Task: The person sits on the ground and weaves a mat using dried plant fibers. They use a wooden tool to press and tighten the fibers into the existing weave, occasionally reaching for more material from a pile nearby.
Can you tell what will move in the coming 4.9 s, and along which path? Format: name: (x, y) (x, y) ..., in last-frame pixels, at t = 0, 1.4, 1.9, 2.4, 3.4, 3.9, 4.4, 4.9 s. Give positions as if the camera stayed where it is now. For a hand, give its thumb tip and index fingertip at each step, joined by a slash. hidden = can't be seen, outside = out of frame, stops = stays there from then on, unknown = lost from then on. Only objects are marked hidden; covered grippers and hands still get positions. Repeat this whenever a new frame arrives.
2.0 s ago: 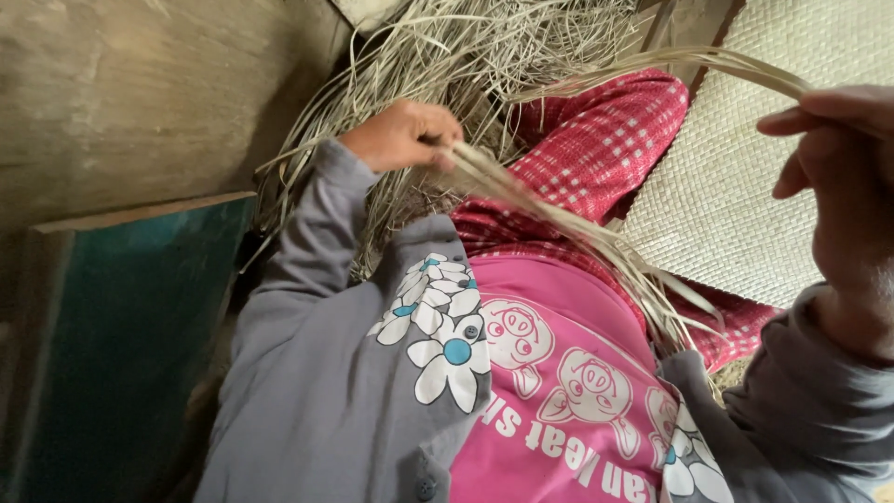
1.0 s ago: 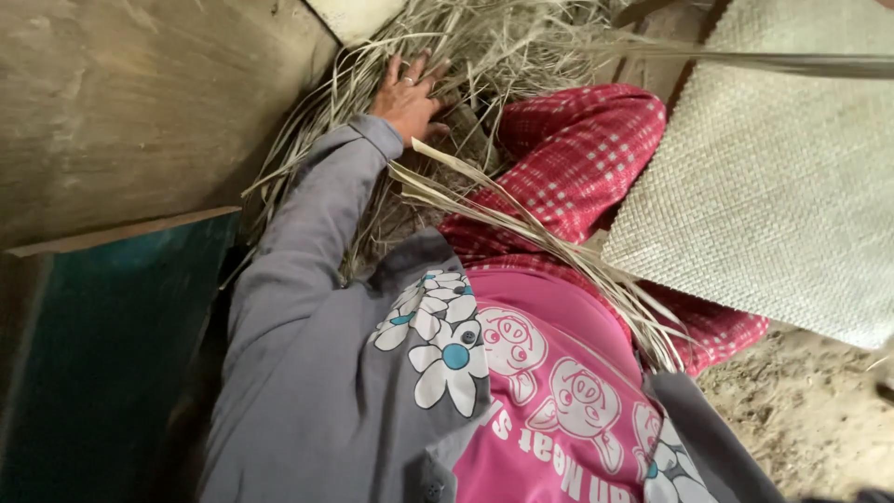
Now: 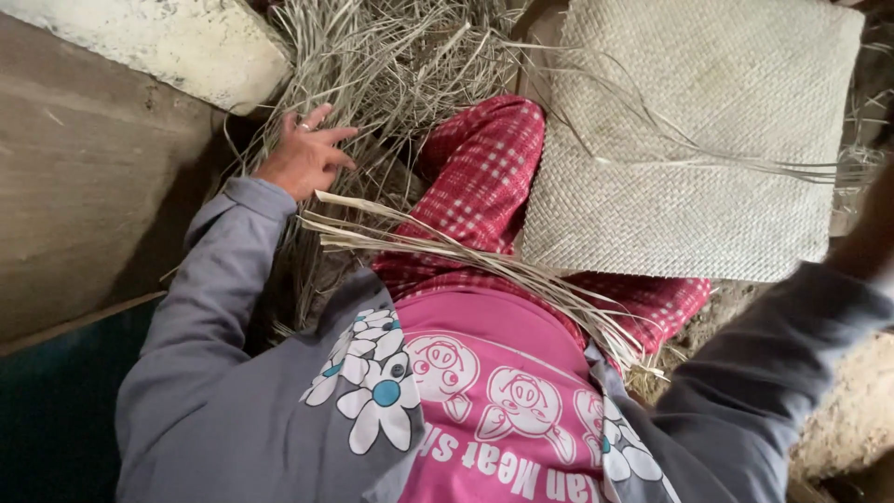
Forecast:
woven fiber mat: (691, 140) (691, 140) (691, 140) (691, 140) (695, 148) (660, 129) (745, 190) (745, 190)
flat wooden tool: hidden (539, 90) hidden hidden (773, 233) (787, 273) (635, 223) outside
thin bunch of long fiber strips: hidden (697, 175) (734, 28) (700, 69) (633, 149) (600, 112) (615, 83) (749, 221)
left hand: (338, 163)/(349, 167) (421, 96)/(428, 42) outside/(350, 36) (291, 27)/outside (663, 51)/(647, 70) outside/(641, 17) (647, 23)/(632, 36) (508, 77)/(520, 66)

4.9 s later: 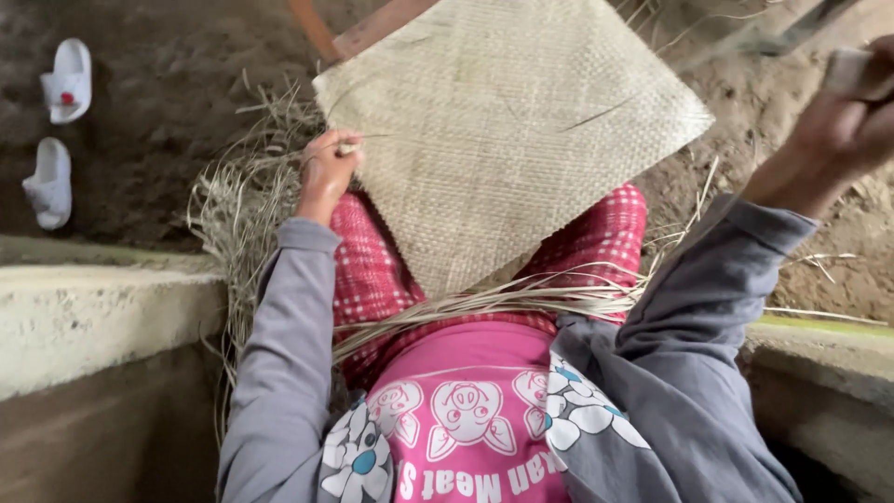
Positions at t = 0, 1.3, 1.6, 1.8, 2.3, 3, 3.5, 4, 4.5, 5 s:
flat wooden tool: (855, 73) (762, 85) (689, 78) (642, 74) (468, 194) (468, 209) (469, 214) (476, 209) (473, 209) (635, 122)
thin bunch of long fiber strips: (601, 112) (580, 163) (466, 128) (481, 133) (453, 141) (471, 144) (474, 144) (460, 148) (467, 142) (522, 154)
left hand: (358, 159)/(361, 145) (420, 242)/(432, 238) (393, 238)/(387, 233) (433, 223)/(428, 224) (432, 223)/(435, 224) (420, 215)/(426, 220) (424, 219)/(428, 236) (440, 235)/(442, 232) (440, 235)/(439, 238) (418, 247)/(409, 256)
right hand: (871, 52)/(846, 59) (730, 89)/(715, 90) unknown

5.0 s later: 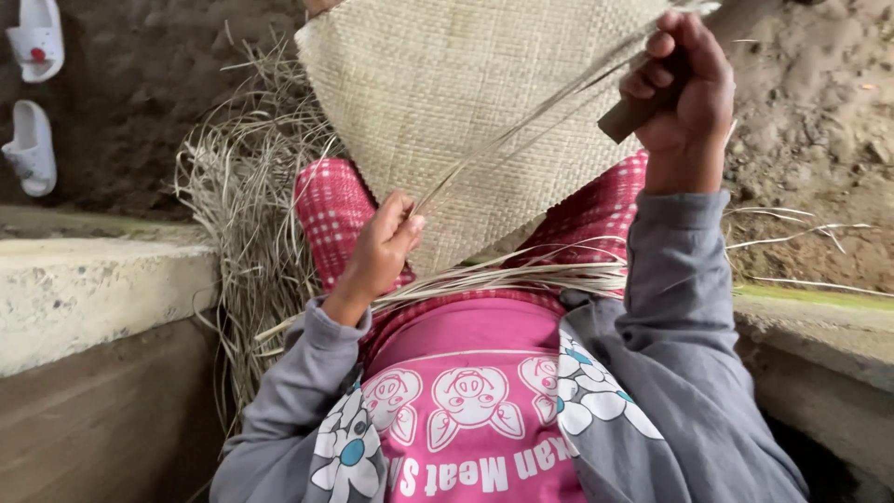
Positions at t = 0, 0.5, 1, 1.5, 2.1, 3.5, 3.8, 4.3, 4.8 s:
flat wooden tool: (670, 77) (656, 101) (635, 132) (638, 121) (635, 130) (559, 171) (569, 172) (786, 158) outside
thin bunch of long fiber strips: (538, 115) (548, 136) (538, 134) (546, 152) (547, 158) (486, 134) (498, 119) (498, 87) (482, 76)
left hand: (422, 217)/(412, 228) (414, 228)/(418, 233) (415, 233)/(405, 253) (418, 257)/(397, 275) (429, 267)/(413, 280) (507, 155)/(525, 127) (454, 103)/(458, 113) (303, 62)/(305, 47) (203, 113)/(211, 136)
right hand: (687, 16)/(666, 26) (619, 91)/(633, 89) (619, 113)/(617, 115) (613, 101)/(616, 90) (609, 113)/(609, 115) (522, 196)/(511, 185) (531, 202)/(526, 210) outside outside

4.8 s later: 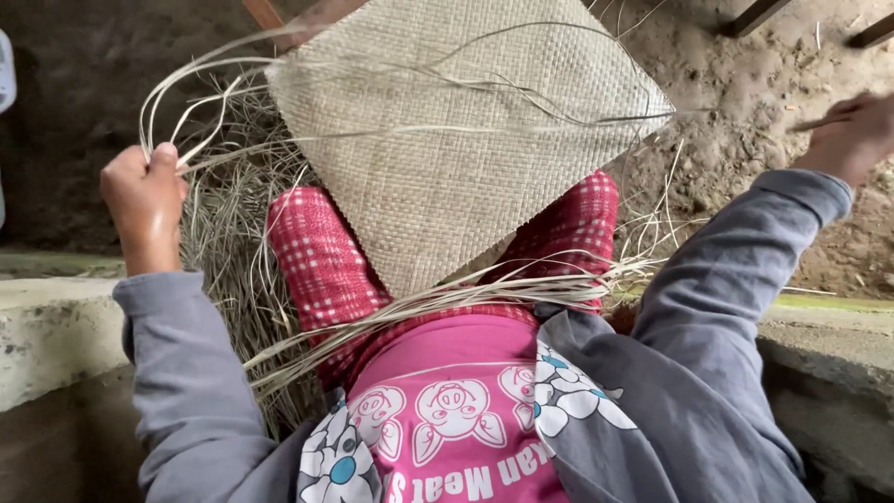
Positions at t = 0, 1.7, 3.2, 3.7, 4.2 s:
woven fiber mat: (454, 119) (454, 119) (447, 121) (497, 109) (463, 112)
flat wooden tool: (835, 119) hidden (640, 86) (714, 83) (678, 48)
thin bunch of long fiber strips: (447, 105) (459, 139) (425, 61) (473, 56) (470, 32)
left hand: (172, 143)/(180, 165) (275, 205)/(284, 206) (336, 176)/(333, 164) (381, 162)/(388, 158) (375, 148)/(379, 163)

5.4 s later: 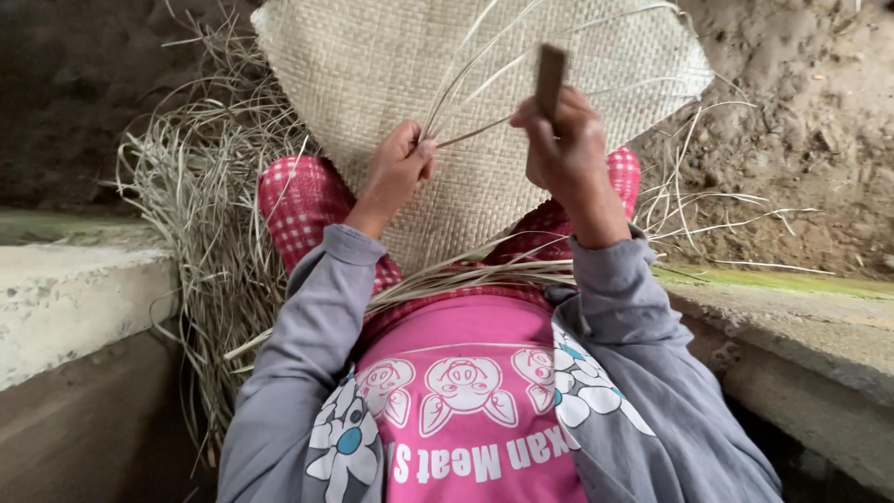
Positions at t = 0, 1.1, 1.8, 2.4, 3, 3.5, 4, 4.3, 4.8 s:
flat wooden tool: (548, 98) (608, 16) (563, 15) (433, 213) (459, 170) (459, 142) (458, 111) (484, 133) (429, 203)
thin bunch of long fiber strips: (489, 91) (513, 67) (505, 77) (497, 54) (540, 48) (476, 97) (474, 83) (468, 86) (493, 86)
left hand: (434, 140)/(434, 152) (456, 152)/(455, 153) (435, 177)/(441, 189) (413, 161)/(419, 170) (428, 188)/(440, 193) (395, 215)/(401, 227) (417, 210)/(419, 221) (419, 208)/(425, 216) (428, 210)/(438, 220)
right hand: (524, 112)/(513, 121) (605, 40)/(596, 71) (574, 28)/(590, 47) (426, 170)/(428, 163) (443, 138)/(462, 142) unknown

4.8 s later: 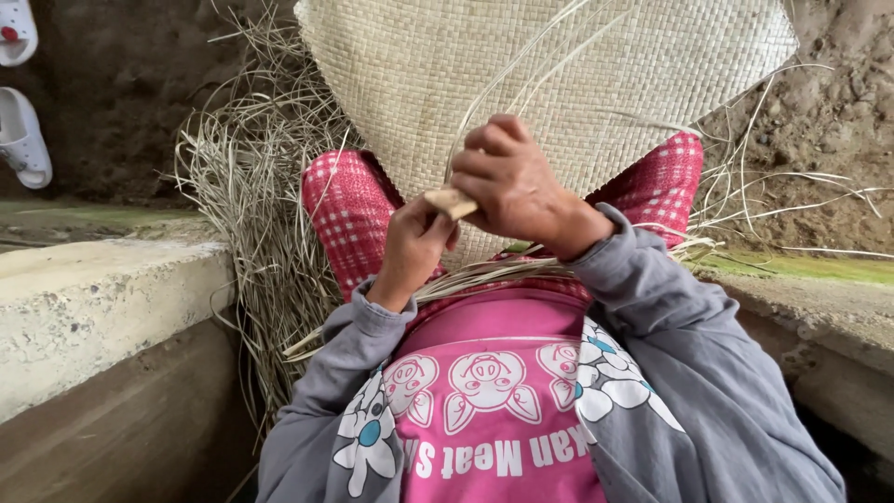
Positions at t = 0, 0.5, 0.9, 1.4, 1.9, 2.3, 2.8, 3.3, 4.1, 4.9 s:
flat wooden tool: (453, 204) (433, 202) (481, 82) (512, 102) (549, 126) (421, 190) (526, 95) (559, 76) (545, 21) (474, 155)
thin bunch of long fiber strips: (520, 77) (524, 76) (552, 41) (485, 100) (503, 82) (540, 63) (498, 124) (489, 121) (508, 105) (503, 71)
left hand: (452, 210)/(463, 220) (454, 210)/(456, 247) (457, 208)/(467, 226) (426, 216)/(433, 212) (434, 205)/(441, 200) (445, 225)/(443, 201) (435, 228)/(435, 239) (433, 210)/(433, 216) (441, 227)/(442, 219) (440, 220)/(439, 227)
right hand: (438, 193)/(458, 189) (425, 203)/(456, 192) (476, 73)/(515, 114) outside/(620, 33) (509, 133)/(502, 149) (427, 197)/(456, 192) (560, 62)/(560, 86) (529, 68)/(529, 108) (547, 35)/(579, 78) (460, 158)/(485, 178)

